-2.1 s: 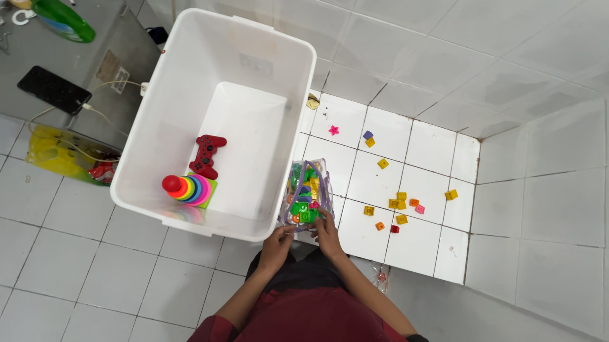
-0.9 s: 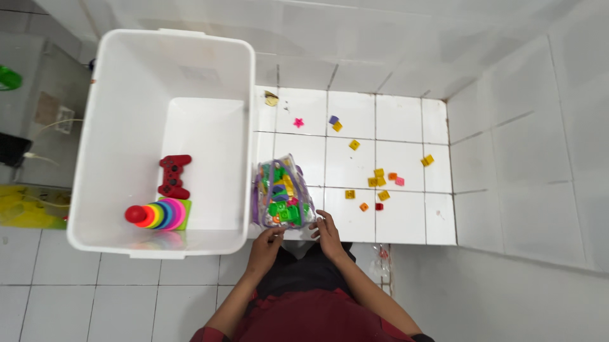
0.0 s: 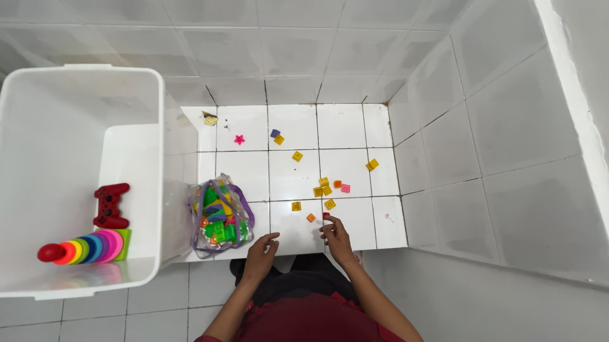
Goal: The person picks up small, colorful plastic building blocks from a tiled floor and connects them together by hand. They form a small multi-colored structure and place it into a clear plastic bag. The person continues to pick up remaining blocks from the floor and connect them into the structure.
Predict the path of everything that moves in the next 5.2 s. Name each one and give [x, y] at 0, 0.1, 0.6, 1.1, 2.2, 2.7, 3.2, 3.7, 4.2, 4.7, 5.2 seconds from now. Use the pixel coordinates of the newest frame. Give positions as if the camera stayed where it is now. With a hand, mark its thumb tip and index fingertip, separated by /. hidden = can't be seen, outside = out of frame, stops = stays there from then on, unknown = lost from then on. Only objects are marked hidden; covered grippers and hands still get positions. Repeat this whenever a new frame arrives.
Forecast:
small yellow square block: [296, 206] [296, 206] [296, 206] [296, 206] [296, 206] [296, 206] [296, 206] [294, 200] [290, 198] [283, 204] [292, 214]
small yellow square block: [326, 190] [326, 190] [326, 190] [326, 190] [326, 190] [326, 190] [332, 187] [339, 183] [347, 194] [346, 199] [346, 215]
left hand: [277, 242]/[278, 235] [282, 241]/[284, 234] [300, 244]/[300, 236] [298, 237]/[297, 230] [303, 250]/[296, 238] [304, 243]/[298, 230] [299, 223]/[296, 210] [293, 216]/[298, 203] [285, 208]/[290, 198] [278, 203]/[281, 199] [288, 211]/[290, 215]
right hand: [326, 227]/[325, 218] [329, 227]/[327, 218] [345, 226]/[341, 220] [341, 225]/[337, 220] [340, 228]/[340, 216] [329, 220]/[327, 208] [325, 204]/[315, 193] [339, 192]/[336, 182] [343, 193]/[349, 190] [341, 199]/[343, 191] [341, 214]/[343, 205]

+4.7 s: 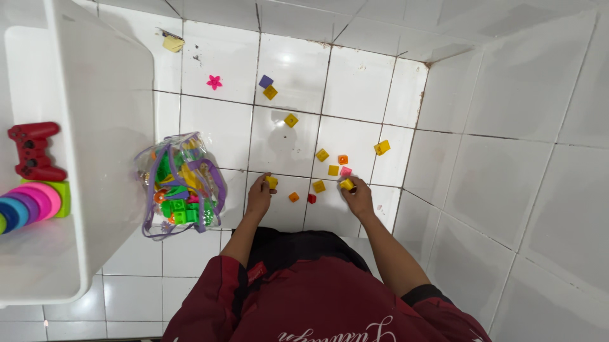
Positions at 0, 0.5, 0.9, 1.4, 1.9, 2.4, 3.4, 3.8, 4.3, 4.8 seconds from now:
small yellow square block: [271, 181] [280, 193] [278, 199] [276, 207] [267, 195] [263, 201] [273, 198] stops
small yellow square block: [347, 184] [342, 202] [335, 206] [332, 198] [328, 194] stops
larger yellow rectangular block: [382, 147] [382, 147] [382, 147] [382, 147] [382, 147] [382, 147] [376, 166] [363, 190] [316, 220] [309, 252]
left hand: [265, 181]/[271, 173] [276, 190]/[278, 190] [272, 196]/[275, 198] [274, 206]/[270, 204] [264, 195]/[261, 193] [258, 204]/[255, 198] [269, 195]/[267, 187] [267, 207]/[267, 199] [300, 218]/[304, 208] [300, 247]/[302, 236]
right hand: [341, 189]/[347, 178] [336, 206]/[341, 192] [331, 211]/[340, 199] [334, 205]/[334, 189] [339, 204]/[344, 188] [339, 202]/[345, 191] [357, 184]/[370, 169] [349, 199]/[359, 185] [331, 212]/[323, 212] [317, 251]/[313, 241]

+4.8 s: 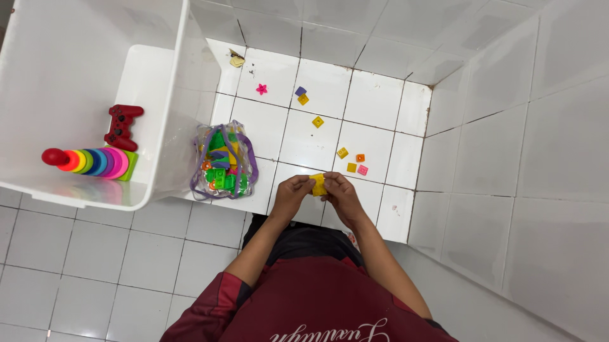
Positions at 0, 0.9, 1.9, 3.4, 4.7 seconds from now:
larger yellow rectangular block: [319, 184] [255, 194] [146, 255] [162, 284] [169, 290]
left hand: [312, 183]/[313, 180] [252, 198]/[256, 196] [151, 249]/[166, 252] [166, 280]/[177, 288] [166, 299]/[166, 276]
right hand: [326, 182]/[323, 177] [266, 191]/[261, 182] [167, 260]/[166, 243] [182, 273]/[184, 270] [195, 276]/[199, 264]

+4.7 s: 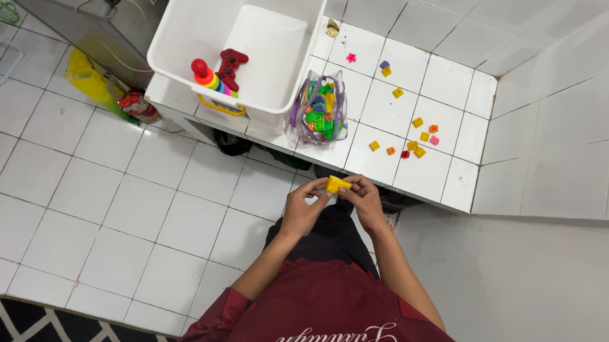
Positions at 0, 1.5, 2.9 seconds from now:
larger yellow rectangular block: [338, 185] [356, 148] [321, 120]
left hand: [330, 196]/[327, 179] [353, 155]/[354, 157] [326, 146]/[312, 135]
right hand: [341, 189]/[342, 181] [367, 152]/[361, 155] [323, 129]/[324, 110]

